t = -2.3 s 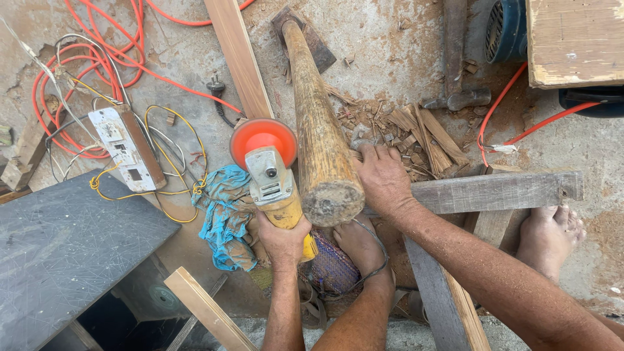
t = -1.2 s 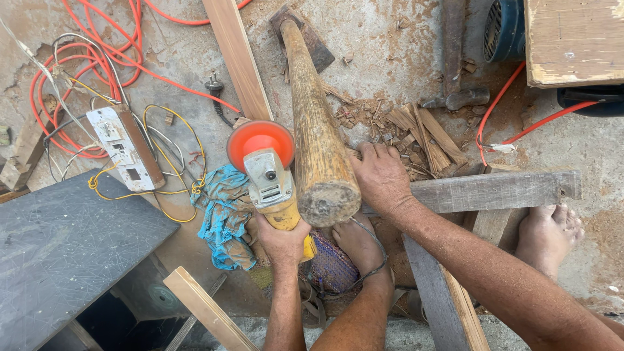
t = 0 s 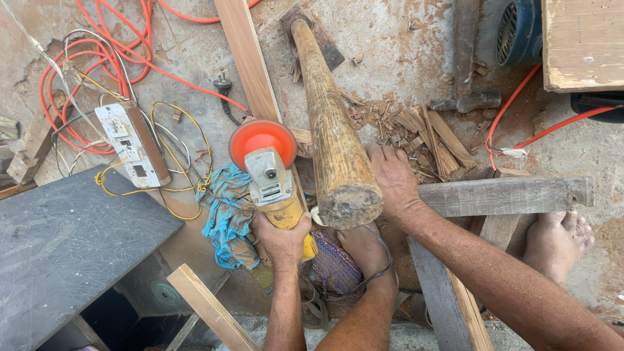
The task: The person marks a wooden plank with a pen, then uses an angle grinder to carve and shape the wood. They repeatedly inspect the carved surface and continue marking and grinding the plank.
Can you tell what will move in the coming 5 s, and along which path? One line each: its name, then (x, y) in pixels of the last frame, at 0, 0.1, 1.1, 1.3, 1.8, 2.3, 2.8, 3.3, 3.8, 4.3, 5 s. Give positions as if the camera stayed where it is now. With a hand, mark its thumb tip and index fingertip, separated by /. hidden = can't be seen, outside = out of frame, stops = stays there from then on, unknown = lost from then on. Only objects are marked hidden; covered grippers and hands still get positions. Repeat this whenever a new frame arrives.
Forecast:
yellow angle grinder: (276, 193) (280, 192) (276, 203) (282, 197) (285, 184) (288, 182) (288, 181) (290, 180) (286, 182) stops
left hand: (309, 214)/(275, 199) (311, 214)/(280, 199) (307, 226)/(273, 211) (313, 220)/(281, 202) (314, 209)/(279, 190) (317, 208)/(280, 188) (318, 206)/(284, 189) (319, 205)/(283, 186) stops
right hand: (355, 182)/(367, 153) (355, 181)/(367, 152) (361, 177)/(373, 154) (365, 175)/(370, 155) (364, 173)/(372, 150) (362, 174)/(374, 147) (361, 174)/(375, 147) (361, 172)/(375, 151) (360, 168)/(375, 151) (361, 173)/(378, 149) (366, 173)/(376, 150)

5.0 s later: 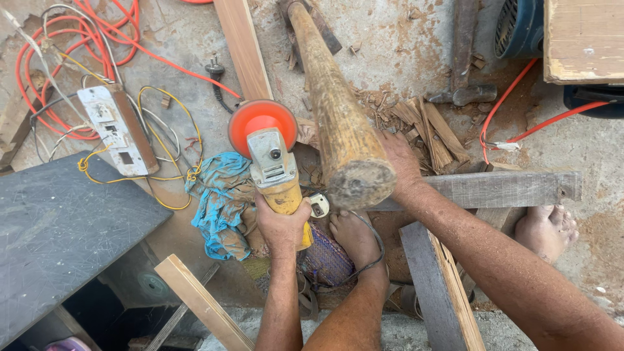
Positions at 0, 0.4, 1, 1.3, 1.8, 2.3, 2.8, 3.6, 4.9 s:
yellow angle grinder: (276, 175) (254, 206) (252, 206) (272, 192) (291, 177) (293, 177) (296, 177) (280, 182) (271, 203)
carved curved wood piece: (310, 133) (327, 137) (331, 132) (334, 133) (338, 136) (338, 137) (340, 136) (337, 133) (332, 141)
left hand: (307, 200)/(268, 181) (293, 225)/(255, 211) (292, 226)/(255, 211) (304, 214)/(269, 196) (317, 200)/(277, 172) (319, 201)/(275, 172) (322, 202)/(280, 173) (312, 207)/(271, 184) (308, 224)/(273, 210)
right hand: (357, 167)/(367, 144) (356, 169)/(358, 131) (361, 155)/(360, 133) (365, 160)/(363, 127) (364, 158)/(361, 129) (364, 158)/(361, 129) (365, 159)/(360, 128) (359, 159)/(365, 135) (369, 169)/(352, 136)

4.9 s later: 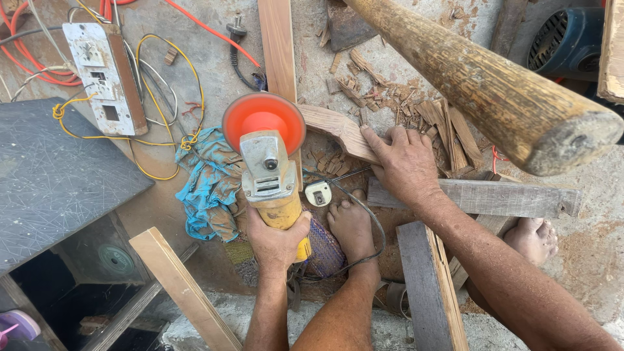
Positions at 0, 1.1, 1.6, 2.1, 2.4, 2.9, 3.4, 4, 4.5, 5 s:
yellow angle grinder: (272, 186) (308, 152) (306, 155) (305, 157) (310, 161) (271, 193) (267, 195) (310, 171) (299, 166) (295, 167)
carved curved wood piece: (343, 132) (360, 130) (358, 131) (359, 133) (363, 132) (361, 128) (355, 124) (359, 132) (359, 125) (355, 127)
left hand: (308, 214)/(273, 194) (333, 188)/(296, 155) (332, 188)/(295, 154) (329, 190)/(293, 157) (333, 191)/(296, 157) (307, 215)/(267, 193) (304, 221)/(269, 200) (332, 203)/(295, 167) (325, 196)/(284, 161) (322, 196)/(281, 164)
right hand: (375, 166)/(365, 131) (380, 165)/(374, 126) (382, 167)/(377, 129) (382, 169)/(379, 130) (382, 166)/(378, 127) (381, 166)/(375, 133) (378, 165)/(372, 133) (383, 166)/(375, 129) (385, 166)/(378, 126) (386, 166)/(381, 125)

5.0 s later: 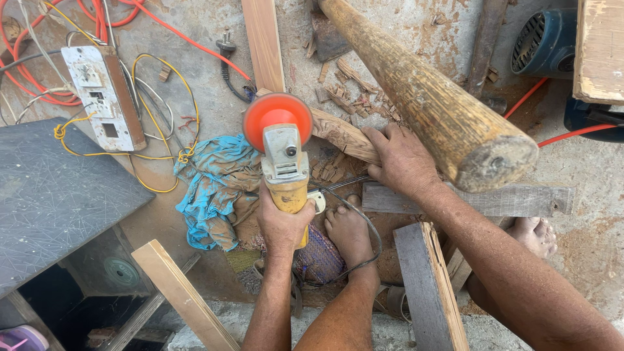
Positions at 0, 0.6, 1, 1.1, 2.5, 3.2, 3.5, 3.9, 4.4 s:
yellow angle grinder: (285, 174) (296, 173) (257, 176) (245, 186) (192, 235) (210, 223) (190, 229) (218, 177) (220, 157)
carved curved wood piece: (337, 133) (338, 134) (347, 125) (350, 124) (319, 136) stops
left hand: (312, 201)/(271, 171) (316, 200)/(275, 166) (296, 201)/(260, 180) (289, 206)/(251, 187) (225, 227)/(225, 187) (220, 222)/(237, 184) (210, 237)/(219, 179) (258, 177)/(249, 163) (241, 169)/(248, 150)
right hand: (375, 169)/(368, 129) (374, 165)/(367, 128) (384, 155)/(386, 123) (386, 143)/(385, 123) (331, 258)/(287, 239) (328, 252)/(293, 217) (269, 277)/(263, 211) (265, 232)/(270, 179) (309, 246)/(299, 218)

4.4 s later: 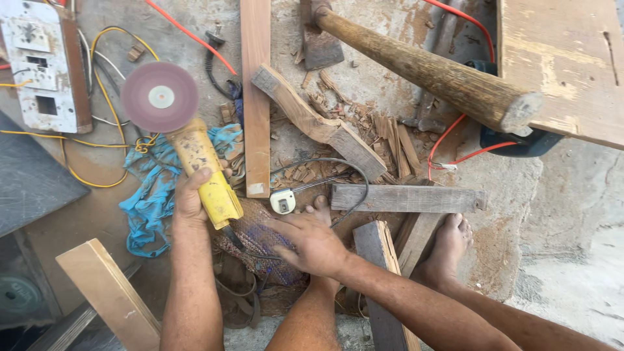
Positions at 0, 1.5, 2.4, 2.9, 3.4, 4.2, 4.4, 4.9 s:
yellow angle grinder: (193, 151) (110, 251) stops
carved curved wood piece: (319, 127) (371, 130) outside hidden outside outside outside outside
wide grey plank with split edge: (384, 283) (384, 283) (351, 263) (368, 300) outside outside outside outside
left hand: (206, 172)/(213, 156) (302, 214)/(290, 192) outside unknown
right hand: (276, 250)/(268, 220) (394, 175)/(401, 156) (349, 267)/(369, 238) (355, 281)/(367, 260) outside outside outside outside

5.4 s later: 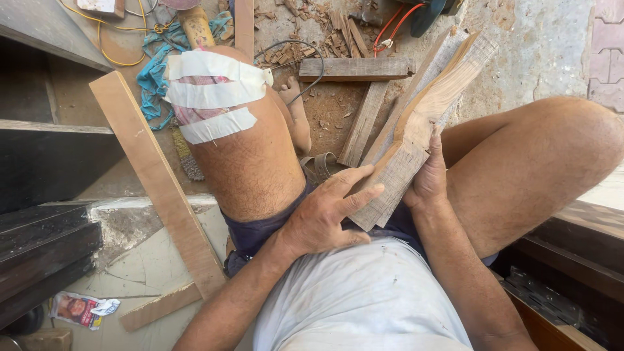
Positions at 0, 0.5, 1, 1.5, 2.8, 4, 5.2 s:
carved curved wood piece: (416, 132) (417, 125) (422, 124) (424, 123) (442, 131) (418, 140) (438, 147)
wide grey plank with split edge: (402, 112) (403, 108) (400, 111) (402, 110) (422, 101) (410, 96) (441, 96)
left hand: (367, 249)/(380, 188) (376, 230)/(384, 183) (366, 227)/(377, 181) (366, 225)/(378, 182) (380, 252)/(383, 190) (412, 181)/(396, 119) (424, 202)/(402, 136)
right hand: (439, 131)/(403, 120) (444, 132)/(408, 116) (451, 132)/(413, 116) (454, 133)/(419, 116) (475, 147)/(430, 130) (443, 153)/(427, 128) (438, 161)/(434, 120)

